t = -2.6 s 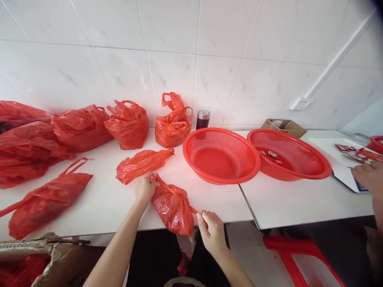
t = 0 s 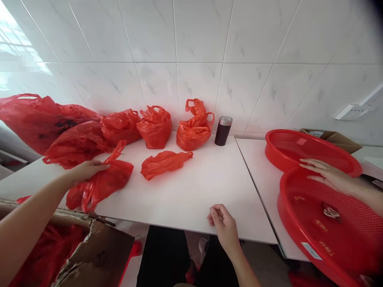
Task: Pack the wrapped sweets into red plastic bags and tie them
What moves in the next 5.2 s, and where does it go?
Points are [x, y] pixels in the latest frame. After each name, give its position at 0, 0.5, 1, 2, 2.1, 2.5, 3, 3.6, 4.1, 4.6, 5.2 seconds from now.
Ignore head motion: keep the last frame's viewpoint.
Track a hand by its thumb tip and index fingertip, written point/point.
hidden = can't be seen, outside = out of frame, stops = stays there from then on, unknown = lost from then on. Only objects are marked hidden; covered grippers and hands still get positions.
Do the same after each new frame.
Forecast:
red plastic bag: [164, 163] [164, 163] [170, 169] [190, 188] [192, 195] [188, 227] [182, 235] [184, 185] [185, 190] [183, 193] [189, 203]
left hand: [115, 160]/[109, 163] [132, 157]/[128, 150] unknown
right hand: [212, 210]/[211, 214] [211, 209]/[210, 214] [216, 207]/[215, 207] [229, 191]/[227, 188] [221, 195]/[223, 191] [200, 222]/[209, 238] [204, 222]/[193, 219] [248, 207]/[244, 207] [197, 195]/[190, 196] [205, 202]/[206, 190] [205, 220]/[196, 215]

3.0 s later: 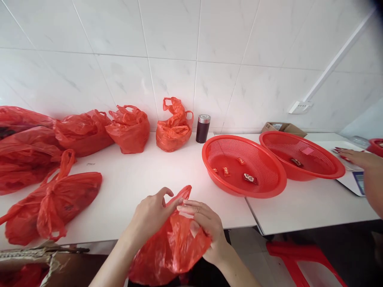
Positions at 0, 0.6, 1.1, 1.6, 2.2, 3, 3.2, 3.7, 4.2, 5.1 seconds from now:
red plastic bag: [171, 243] [168, 189] [170, 194] [169, 197] [175, 206] [200, 228] [197, 229] [195, 205] [196, 210] [191, 206]
dark red sweet packet: hidden hidden hidden hidden hidden hidden hidden [216, 155] [182, 202] [180, 202]
dark red sweet packet: [249, 178] [249, 178] [249, 178] [249, 178] [249, 178] [249, 178] [249, 178] [249, 178] [249, 178] [234, 177]
small red-orange wrapped sweet: [226, 171] [226, 171] [226, 171] [226, 171] [226, 171] [222, 157] [221, 154] [219, 148] [191, 187] [191, 219]
left hand: [178, 200]/[174, 199] [140, 180]/[138, 178] [155, 192]/[158, 191] [139, 198]/[139, 195] [143, 191]/[155, 184] [168, 206]/[177, 193] [170, 201]/[176, 187] [170, 189]/[167, 175] [169, 199]/[171, 175] [158, 203]/[157, 185]
right hand: [191, 225]/[180, 224] [230, 200]/[227, 200] [182, 198]/[176, 200] [192, 202]/[191, 190] [192, 221]/[184, 217] [220, 175]/[213, 161] [222, 182]/[214, 173] [215, 157]/[214, 153] [195, 185]/[187, 189] [295, 162]/[300, 172]

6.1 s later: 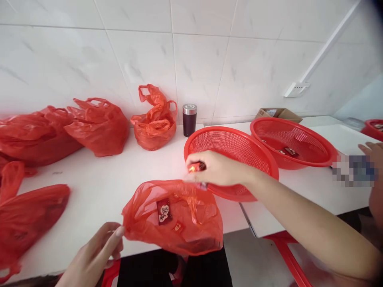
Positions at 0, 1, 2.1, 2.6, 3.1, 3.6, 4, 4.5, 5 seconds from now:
red plastic bag: [174, 217] [158, 226] [128, 224] [116, 230] [145, 227] [138, 216] [147, 221] [157, 206] [158, 204]
dark red sweet packet: [200, 169] [174, 210] hidden hidden hidden hidden hidden hidden hidden
small red-orange wrapped sweet: [193, 168] [159, 229] hidden hidden hidden hidden hidden hidden hidden
left hand: [122, 232]/[121, 243] [81, 250]/[94, 242] [129, 180]/[126, 201] [112, 217]/[113, 231] [120, 195]/[132, 177] [60, 221]/[84, 219] [115, 208]/[126, 212] [131, 198]/[137, 199] [134, 196]/[138, 196]
right hand: [186, 180]/[193, 176] [226, 221]/[208, 212] unknown

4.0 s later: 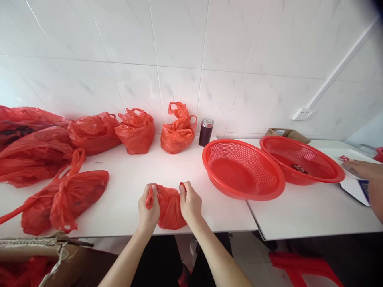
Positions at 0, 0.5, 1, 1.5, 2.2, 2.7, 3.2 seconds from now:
red plastic bag: [169, 207] [173, 199] [173, 198] [171, 198] [178, 201] [110, 187] [87, 200]
left hand: [154, 187]/[159, 193] [156, 187]/[160, 190] [158, 187]/[160, 188] [150, 192]/[152, 192] [176, 187]/[177, 184] [123, 170]/[112, 174] [85, 192]/[72, 193]
right hand: [182, 187]/[180, 190] [188, 183]/[188, 186] [190, 182]/[190, 185] [196, 179]/[193, 180] [197, 177]/[194, 182] [195, 178]/[195, 179] [193, 179]/[194, 180]

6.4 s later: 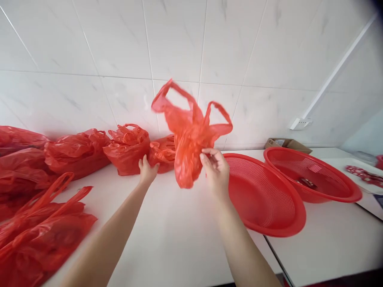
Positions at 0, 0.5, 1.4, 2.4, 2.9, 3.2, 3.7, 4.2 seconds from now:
red plastic bag: [191, 140] [187, 224] outside [192, 241] [187, 256] [233, 250] outside outside
red plastic colander basket: [311, 175] [311, 175] [311, 175] [311, 175] [337, 169] [355, 164] [231, 188] [231, 188]
red plastic colander basket: [259, 194] [259, 194] [259, 194] [259, 194] [259, 194] [265, 190] [316, 190] [316, 190]
left hand: [160, 163]/[148, 156] [162, 227]/[168, 210] [95, 283]/outside [148, 227]/[157, 224] [180, 213]/[181, 209] [242, 209]/[240, 186] [206, 249]/[220, 234] outside/[146, 251]
right hand: [204, 156]/[203, 152] [212, 225]/[208, 225] outside outside/[229, 282] unknown

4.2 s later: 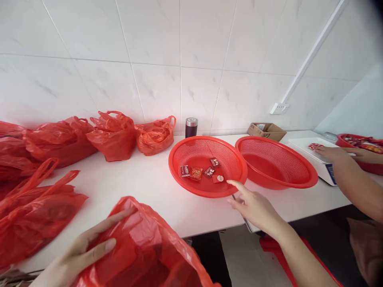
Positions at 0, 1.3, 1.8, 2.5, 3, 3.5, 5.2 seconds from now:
red plastic bag: [147, 251] [164, 214] [169, 217] [167, 217] [167, 210] [167, 211] [139, 217]
brown and orange sweet packets: [190, 172] [167, 209] [170, 204] [170, 204] [170, 204] [170, 204] hidden
dark wrapped sweet packets: [212, 167] [212, 167] [212, 167] [205, 156] [154, 206] [154, 206] hidden
small sweet with round white label: [219, 179] [219, 179] [219, 179] [219, 179] [214, 176] [209, 173] hidden
left hand: [118, 231]/[126, 208] [141, 210]/[137, 187] [140, 216]/[141, 195] [132, 221]/[131, 199] [135, 213]/[130, 189] [125, 214]/[116, 195] [167, 189]/[166, 177]
right hand: [230, 197]/[227, 183] [170, 218]/[162, 212] [194, 165]/[188, 153] [202, 164]/[201, 161] [166, 180]/[163, 174] [211, 174]/[207, 173] [140, 168]/[141, 166]

